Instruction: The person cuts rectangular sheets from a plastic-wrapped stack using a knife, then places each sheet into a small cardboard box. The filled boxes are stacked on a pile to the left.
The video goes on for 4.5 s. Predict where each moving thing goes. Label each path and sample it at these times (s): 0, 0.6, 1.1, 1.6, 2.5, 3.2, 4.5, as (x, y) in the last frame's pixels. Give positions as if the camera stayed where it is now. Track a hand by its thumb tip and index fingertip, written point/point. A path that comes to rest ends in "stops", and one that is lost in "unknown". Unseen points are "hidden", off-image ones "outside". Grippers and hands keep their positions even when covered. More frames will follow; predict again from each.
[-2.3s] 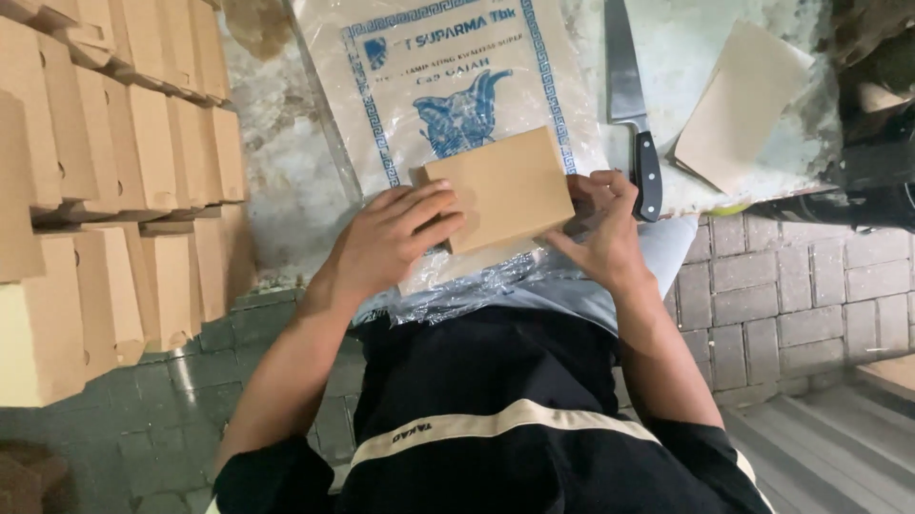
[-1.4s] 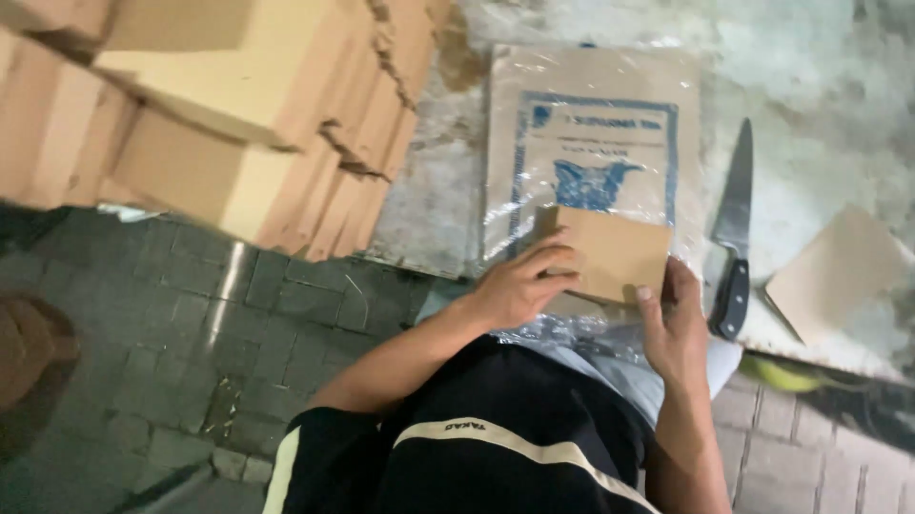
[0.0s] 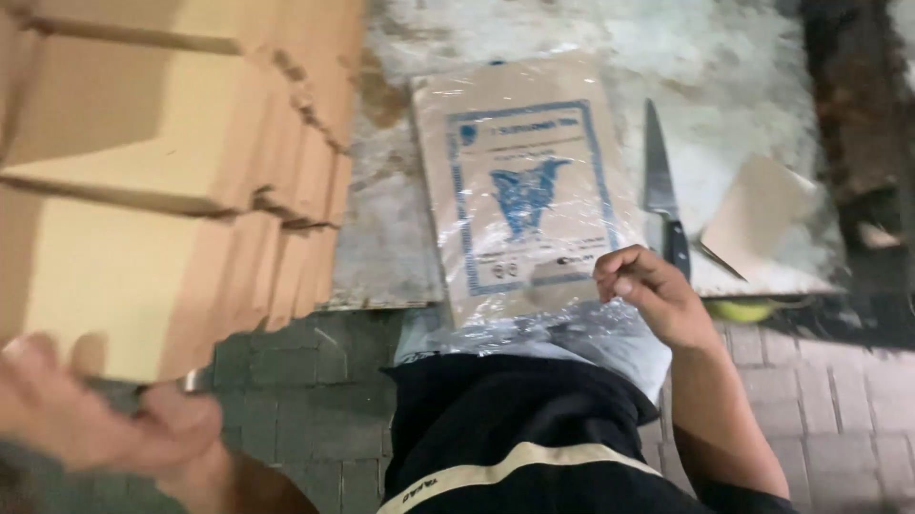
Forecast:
plastic-wrapped paper stack with blue print: (523, 193) (523, 193) (527, 175) (525, 124) (525, 36) stops
black-handled kitchen knife: (663, 197) (663, 197) (663, 197) (663, 197) (663, 197) (678, 189) (553, 51)
left hand: (127, 372)/(59, 356) (484, 307)/(478, 278) (485, 317)/(503, 266) (453, 249)/(471, 227) (478, 138)/(481, 113) (470, 137)/(474, 127) (475, 133)/(480, 125)
right hand: (616, 283)/(606, 269) (715, 281)/(752, 267) (615, 300)/(657, 263) (595, 246)/(616, 224) (591, 159)/(609, 125) (677, 251)/(705, 212) (681, 243)/(729, 218)

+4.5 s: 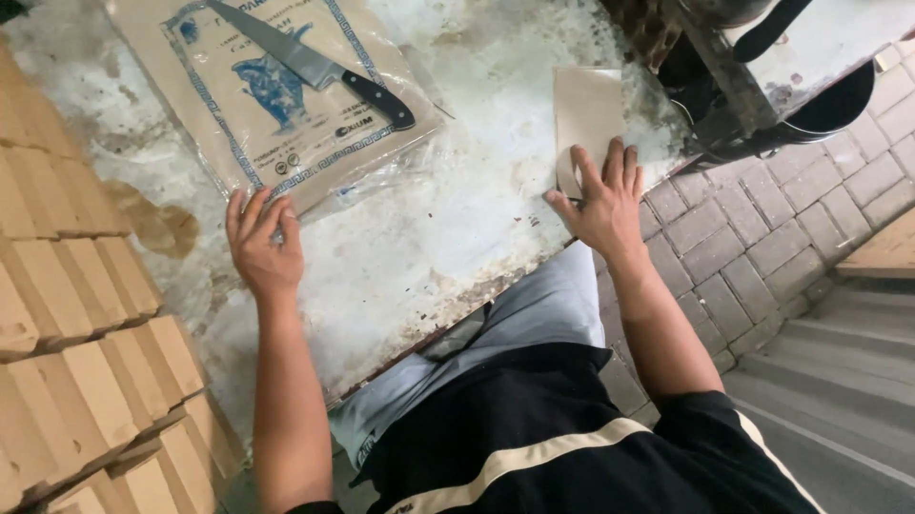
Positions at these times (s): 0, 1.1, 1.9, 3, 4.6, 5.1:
small cut brown paper sheets: (589, 126) (249, 110) stops
left hand: (286, 207)/(288, 195) (297, 215)/(285, 204) (359, 364)/(322, 336) (354, 357)/(327, 332) unknown
right hand: (545, 199)/(576, 150) (286, 195)/(260, 144) (465, 292)/(449, 261) (463, 282)/(450, 259) stops

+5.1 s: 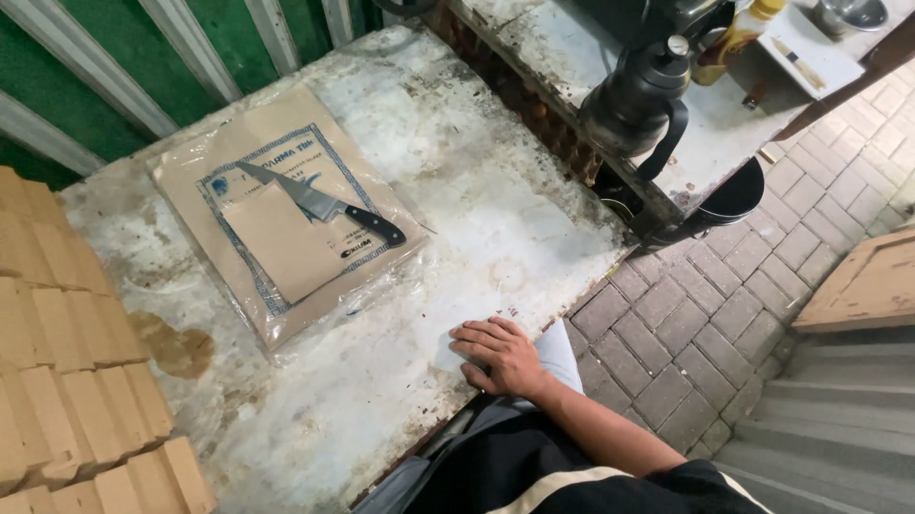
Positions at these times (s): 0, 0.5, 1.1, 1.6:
right hand: (458, 368)/(450, 347) (462, 352)/(450, 341) (426, 400)/(357, 399) (435, 343)/(422, 307)

